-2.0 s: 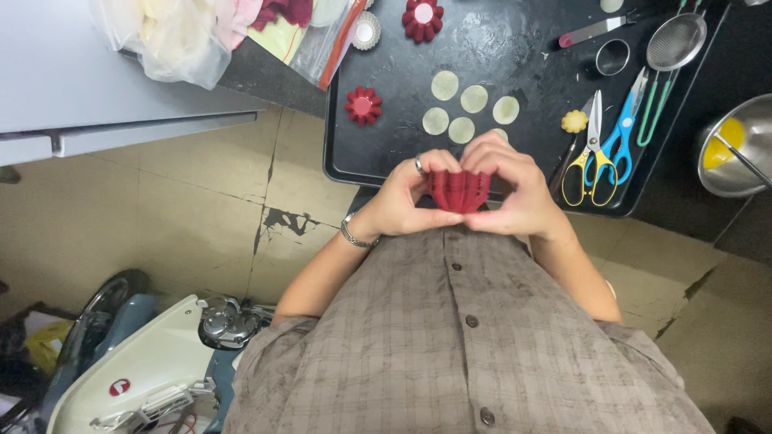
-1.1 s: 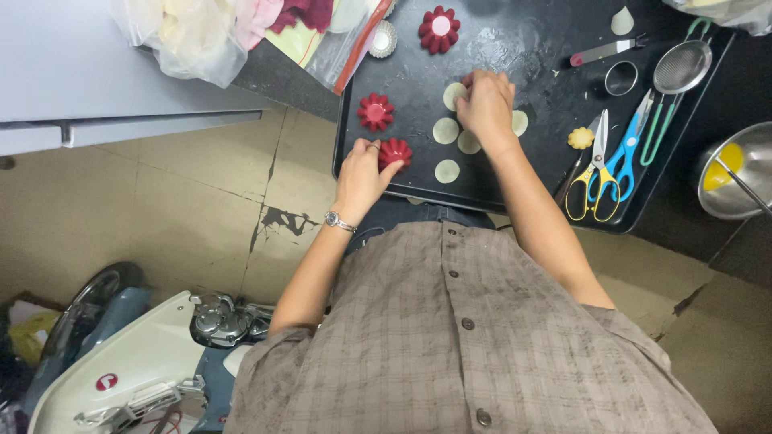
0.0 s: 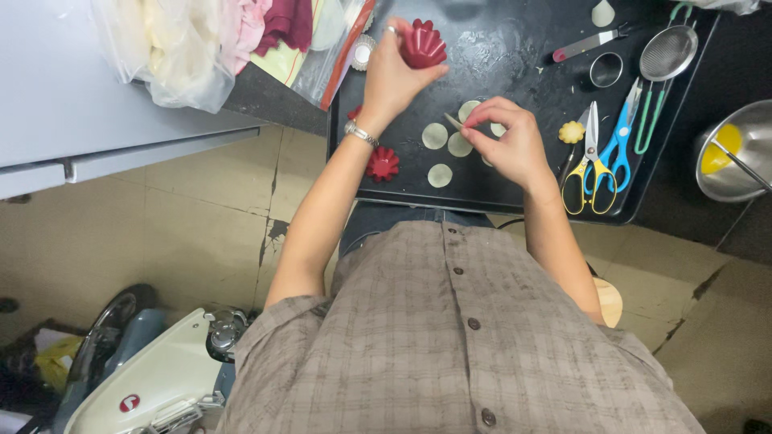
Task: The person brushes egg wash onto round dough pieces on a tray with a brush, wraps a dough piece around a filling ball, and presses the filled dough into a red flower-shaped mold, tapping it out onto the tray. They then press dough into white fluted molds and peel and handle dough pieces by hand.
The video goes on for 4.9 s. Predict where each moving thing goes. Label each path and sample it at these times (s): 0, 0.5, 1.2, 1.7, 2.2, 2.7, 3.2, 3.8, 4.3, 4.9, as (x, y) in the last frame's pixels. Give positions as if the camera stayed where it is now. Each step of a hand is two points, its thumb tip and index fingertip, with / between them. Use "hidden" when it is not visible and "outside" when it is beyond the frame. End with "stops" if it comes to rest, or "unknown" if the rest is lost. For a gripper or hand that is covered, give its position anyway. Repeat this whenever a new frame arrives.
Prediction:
red flower-shaped mold: (422, 46) (456, 114) (465, 130) (466, 134) (472, 140) (467, 133) (390, 133) (388, 133) (369, 118) (414, 127)
red flower-shaped mold: hidden (419, 46) (419, 46) (419, 46) (419, 46) (419, 46) (414, 44) (414, 45) (424, 51) (433, 127)
round dough piece: (454, 122) (454, 129) (465, 142) (468, 146) (474, 152) (468, 146) (397, 139) (399, 143) (380, 125) hidden
left hand: (444, 70)/(417, 41) (431, 109)/(444, 111) (436, 121)/(451, 126) (438, 125)/(450, 129) (444, 130)/(458, 132) (436, 127)/(449, 127) (371, 132)/(377, 123) (406, 144)/(391, 133) (350, 117)/(367, 111) (411, 129)/(421, 117)
right hand: (466, 134)/(469, 127) (475, 132)/(477, 129) (489, 137)/(491, 137) (494, 138)/(494, 133) (474, 150)/(495, 105) (474, 161)/(493, 105) (418, 66)/(422, 15) (419, 65)/(419, 22) (419, 84)/(430, 32) (427, 150)/(445, 107)

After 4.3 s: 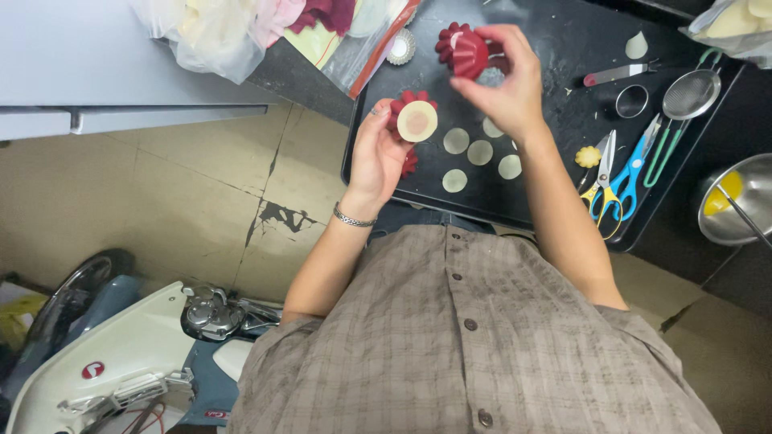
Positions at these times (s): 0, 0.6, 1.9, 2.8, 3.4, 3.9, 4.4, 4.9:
red flower-shaped mold: (413, 112) (457, 128) (417, 125) (473, 131) (498, 138) (620, 196) (653, 234) (645, 206)
red flower-shaped mold: (468, 54) (474, 131) (418, 125) (474, 131) (501, 139) (636, 201) (669, 245) (659, 215)
round dough piece: (456, 141) hidden (453, 140) (470, 145) (493, 154) (600, 203) (628, 228) (622, 209)
left hand: (384, 108)/(401, 105) (447, 130)/(457, 120) (411, 131)/(409, 127) (441, 129)/(452, 133) (471, 132)/(482, 138) (598, 176)/(603, 186) (652, 207)/(658, 220) (638, 183)/(646, 190)
right hand: (454, 86)/(475, 37) (458, 153)/(488, 113) (457, 152)/(463, 134) (494, 141)/(497, 142) (506, 153)/(534, 122) (622, 213)/(665, 198) (651, 247)/(696, 242) (653, 233)/(712, 217)

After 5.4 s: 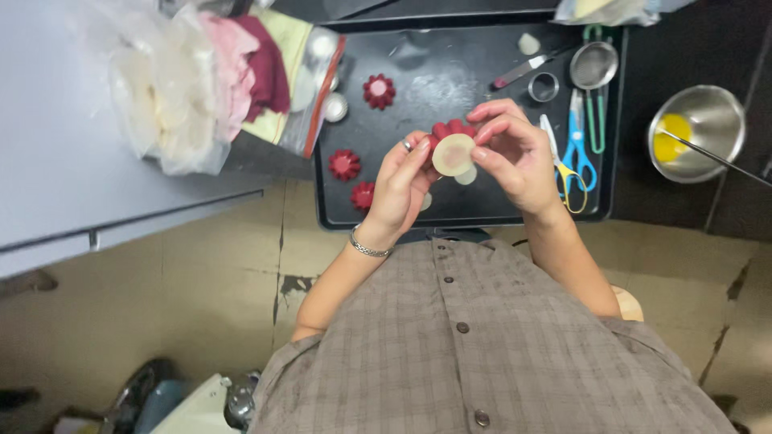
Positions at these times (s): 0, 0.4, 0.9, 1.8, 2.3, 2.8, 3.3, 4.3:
red flower-shaped mold: (452, 139) (336, 188) (342, 182) (404, 166) (409, 192) (351, 177) (375, 159) (417, 149)
red flower-shaped mold: (452, 139) (336, 188) (342, 182) hidden hidden hidden hidden hidden
red flower-shaped mold: (379, 90) (379, 90) (376, 91) (415, 162) (410, 196) (351, 177) (376, 159) (417, 149)
round dough piece: (455, 154) (339, 190) (345, 183) hidden hidden hidden hidden hidden
round dough piece: (435, 139) (435, 139) (435, 139) (435, 139) (435, 139) (436, 140) (433, 145) (419, 160)
left hand: (420, 145)/(433, 146) (312, 194)/(321, 187) (317, 189)/(327, 183) (423, 184)/(410, 164) (414, 211)/(406, 196) (343, 184)/(343, 182) (354, 163)/(360, 162) (392, 154)/(400, 154)
right hand: (477, 150)/(482, 146) (384, 110)/(381, 73) (378, 118)/(377, 76) (418, 188)/(421, 139) (416, 214)/(416, 194) (439, 150)/(442, 133) (441, 150)/(443, 148) (440, 158)/(443, 155)

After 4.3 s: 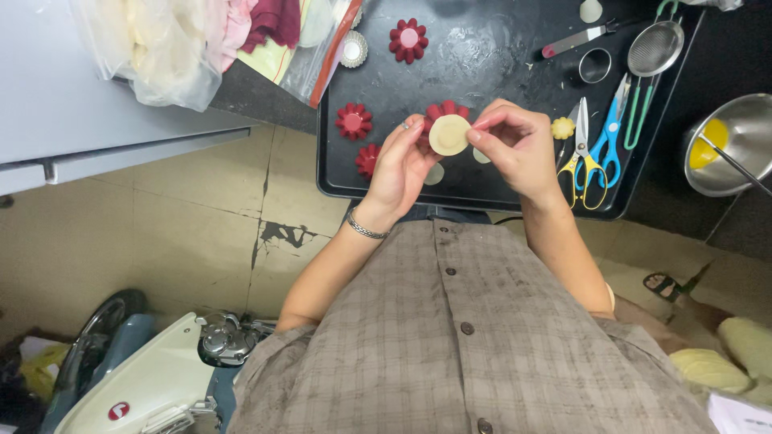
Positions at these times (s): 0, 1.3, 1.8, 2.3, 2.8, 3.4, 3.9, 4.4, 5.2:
red flower-shaped mold: (446, 121) (458, 126) (461, 128) (458, 130) (446, 122) (441, 121) (380, 132) (387, 124) (431, 132)
red flower-shaped mold: (446, 121) (458, 126) (461, 128) (458, 130) (446, 122) (441, 121) (380, 132) (387, 124) hidden
red flower-shaped mold: (408, 40) (408, 40) (408, 40) (408, 40) (408, 40) (408, 40) (402, 42) (433, 31) (443, 144)
round dough piece: (449, 135) (462, 142) (464, 144) (462, 146) (449, 137) (445, 138) (384, 145) (391, 138) hidden
left hand: (415, 122)/(425, 124) (427, 132)/(440, 130) (429, 135)/(442, 131) (425, 136)/(440, 133) (415, 132)/(429, 128) (410, 133)/(421, 128) (367, 152)/(368, 139) (393, 146)/(379, 131) (402, 135)/(422, 130)
right hand: (471, 135)/(475, 133) (462, 143)/(480, 100) (461, 145)/(478, 107) (461, 147)/(477, 104) (469, 143)/(476, 140) (491, 119)/(490, 116) (404, 59)/(403, 19) (421, 57)/(440, 8) (435, 171)/(452, 122)

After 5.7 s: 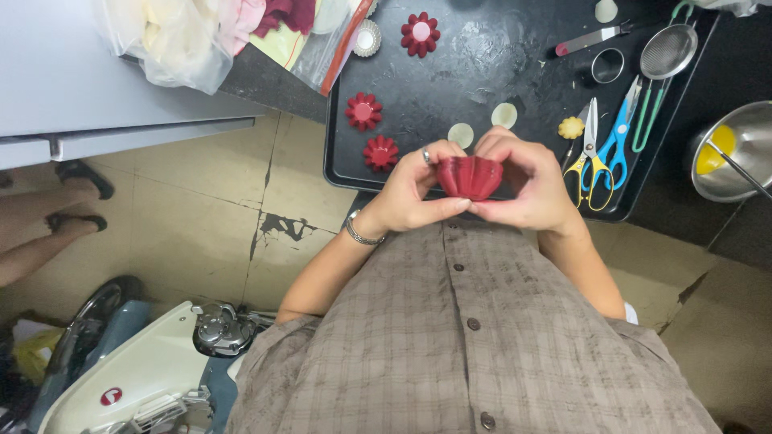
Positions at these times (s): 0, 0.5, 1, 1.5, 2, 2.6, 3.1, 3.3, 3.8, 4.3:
red flower-shaped mold: (469, 174) (421, 123) (423, 119) (455, 118) (461, 117) (468, 120) (464, 120) (464, 119) (465, 121) (468, 124)
red flower-shaped mold: (469, 178) (422, 123) (424, 119) (456, 118) (462, 117) (469, 120) (464, 120) (463, 119) (465, 120) (468, 124)
left hand: (463, 205)/(461, 170) (424, 146)/(414, 124) (414, 129)/(409, 120) (419, 116)/(437, 116) (422, 115)/(445, 117) (430, 121)/(451, 117) (430, 123)/(450, 120) stops
right hand: (468, 205)/(481, 170) (471, 141)/(481, 117) (464, 139)/(469, 130) (467, 144)/(471, 143) (486, 132)/(491, 132) (472, 141)/(497, 104) (469, 137)/(495, 99) (470, 136)/(493, 97) (472, 138)/(495, 101) (489, 135)/(499, 119)

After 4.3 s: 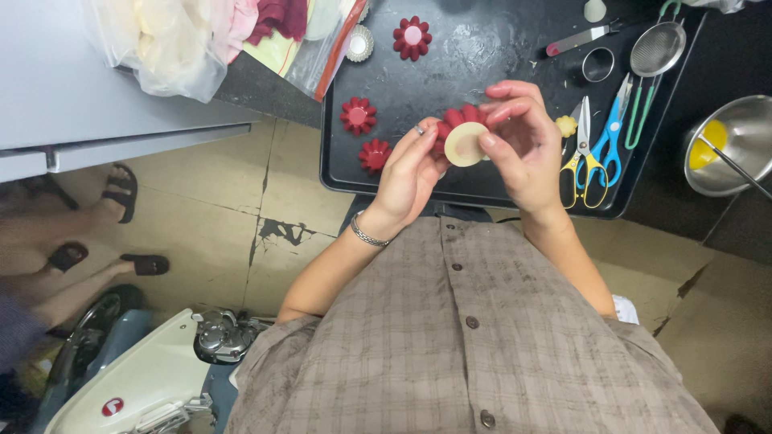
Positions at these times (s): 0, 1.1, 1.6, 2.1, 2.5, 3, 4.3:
red flower-shaped mold: (462, 125) (465, 124) (429, 129) (376, 127) (411, 107) (456, 117) (422, 113)
red flower-shaped mold: (462, 125) (465, 124) (429, 129) (376, 127) (411, 107) hidden hidden
red flower-shaped mold: (411, 39) (411, 39) (411, 39) (410, 31) (440, 111) (472, 121) (427, 109)
round dough piece: (467, 143) (468, 141) (431, 142) (380, 134) (417, 115) hidden hidden
left hand: (427, 128)/(445, 125) (428, 127)/(448, 120) (396, 132)/(412, 128) (345, 131)/(360, 118) (380, 112)/(398, 106) (443, 130)/(450, 120) (411, 119)/(410, 116)
right hand: (482, 136)/(492, 119) (499, 138)/(501, 132) (455, 78)/(467, 63) (413, 51)/(423, 11) (441, 142)/(465, 95) (464, 151)/(488, 114) (484, 151)/(494, 142)

